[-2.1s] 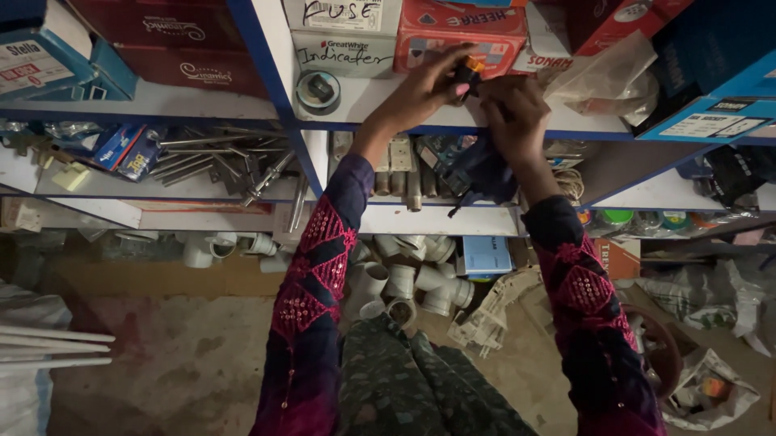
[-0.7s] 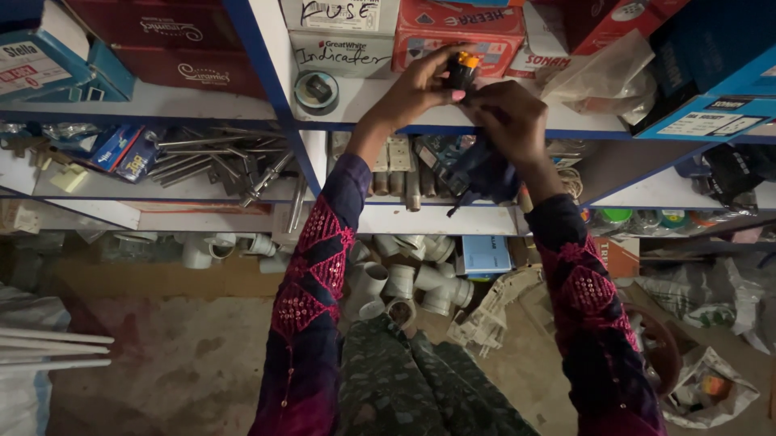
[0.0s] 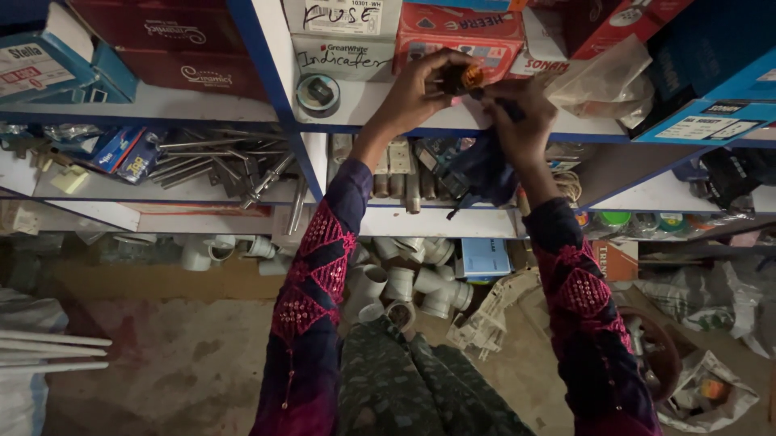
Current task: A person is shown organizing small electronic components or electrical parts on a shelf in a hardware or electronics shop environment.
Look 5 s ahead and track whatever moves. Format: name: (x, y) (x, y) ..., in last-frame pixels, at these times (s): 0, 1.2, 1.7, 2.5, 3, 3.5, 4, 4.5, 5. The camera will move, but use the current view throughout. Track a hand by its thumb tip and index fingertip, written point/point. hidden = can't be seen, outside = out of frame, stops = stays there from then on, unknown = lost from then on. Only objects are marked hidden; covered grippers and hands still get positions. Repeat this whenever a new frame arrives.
left hand: (462, 102)/(476, 61) (476, 96)/(482, 79) (466, 78)/(477, 69) (466, 84)/(474, 67) (468, 87)/(478, 68) (468, 89)/(472, 71) (461, 81)/(471, 74) (466, 88)/(474, 70) (460, 82)/(470, 71)
right hand: (494, 100)/(494, 92) (493, 108)/(495, 94) (489, 116)/(484, 104) (492, 99)/(497, 88) (481, 114)/(480, 104) (489, 105)/(490, 93) (487, 111)/(483, 100) (480, 117)/(479, 104) (487, 108)/(487, 97)

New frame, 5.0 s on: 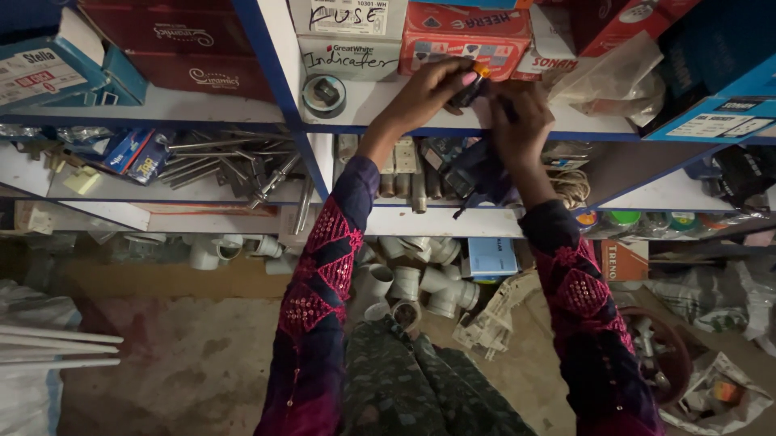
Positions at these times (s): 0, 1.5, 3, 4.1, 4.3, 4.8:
small black bottle with orange cap: (472, 86) (471, 78) (466, 76) (457, 80) stops
left hand: (469, 77)/(479, 65) (466, 73)/(473, 52) (471, 79)/(485, 52) (469, 85)/(458, 65) (473, 89)/(456, 72) (478, 103)/(469, 61)

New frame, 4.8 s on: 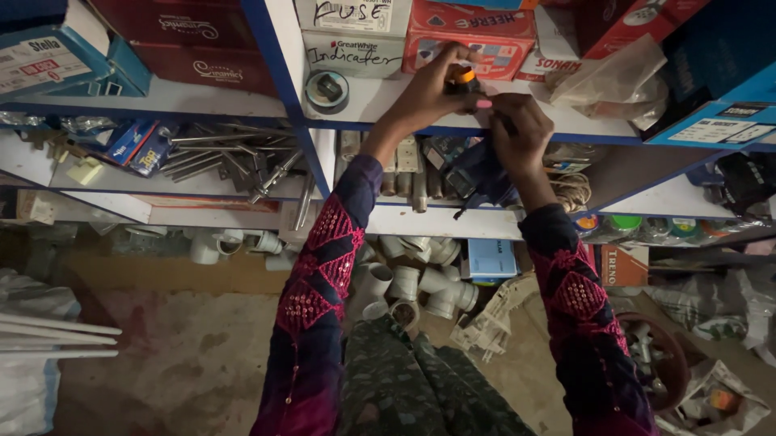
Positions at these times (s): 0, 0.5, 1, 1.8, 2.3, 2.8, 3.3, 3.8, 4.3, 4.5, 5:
small black bottle with orange cap: (463, 82) (472, 80) (479, 83) (479, 90) (478, 90) (477, 85) (482, 81) (479, 79) (473, 78) stops
left hand: (485, 101)/(478, 59) (484, 108)/(487, 70) (482, 97)/(495, 69) (484, 91)/(493, 70) (481, 89)/(494, 67) (479, 86)/(489, 65) (484, 86)/(494, 53) (485, 85)/(480, 59) (483, 82)/(476, 66) (491, 94)/(480, 70) (482, 87)/(473, 65)
right hand: (496, 111)/(497, 102) (497, 110)/(496, 99) (504, 100)/(505, 90) (502, 103)/(508, 94) (507, 105)/(503, 83) (499, 115)/(498, 99) (505, 113)/(507, 99) (508, 109)/(509, 96) (500, 112)/(494, 102) (507, 110)/(507, 97) (496, 112)/(492, 101)

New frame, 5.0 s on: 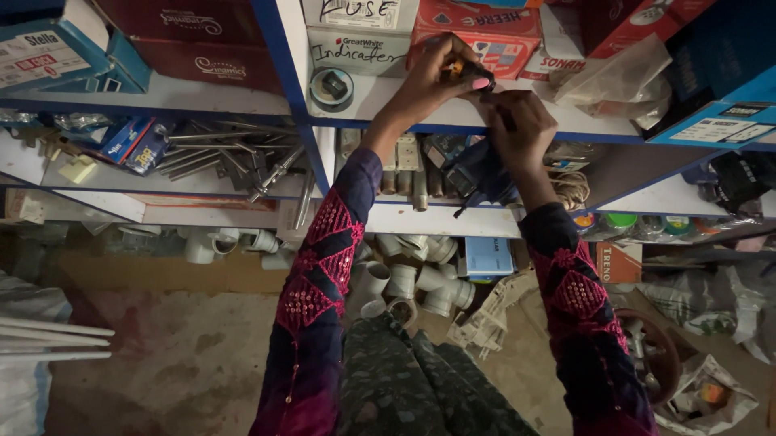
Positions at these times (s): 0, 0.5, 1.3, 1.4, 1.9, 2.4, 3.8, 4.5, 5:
left hand: (482, 84)/(473, 63) (486, 89)/(480, 52) (484, 95)/(493, 62) (482, 91)/(492, 62) (460, 68)/(476, 51) (463, 64)/(475, 42) (465, 51)/(474, 69) (455, 55)/(462, 81) (480, 74)/(480, 63)
right hand: (495, 110)/(491, 99) (505, 101)/(508, 91) (502, 94)/(508, 89) (499, 102)/(503, 93) (478, 78)/(482, 67) (480, 95)/(478, 83) (485, 95)/(484, 84) (491, 90)/(495, 82) (491, 91)/(498, 82)

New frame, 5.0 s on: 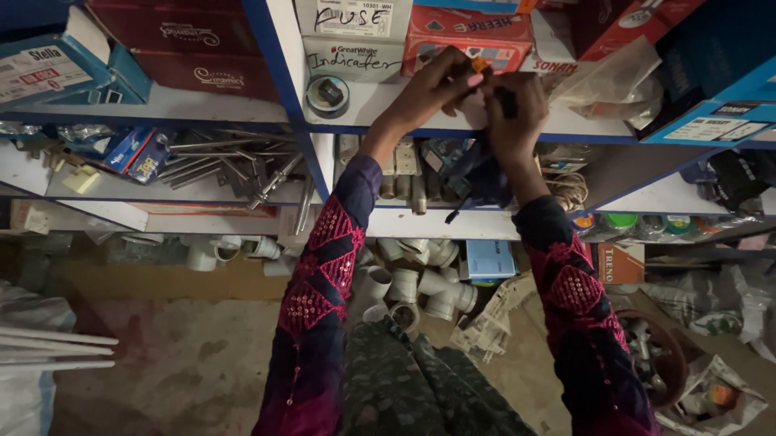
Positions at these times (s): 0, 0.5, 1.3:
left hand: (475, 79)/(475, 67) (482, 103)/(471, 67) (480, 107)/(475, 74)
right hand: (486, 96)/(493, 87) (508, 75)/(516, 67) (486, 94)/(491, 89)

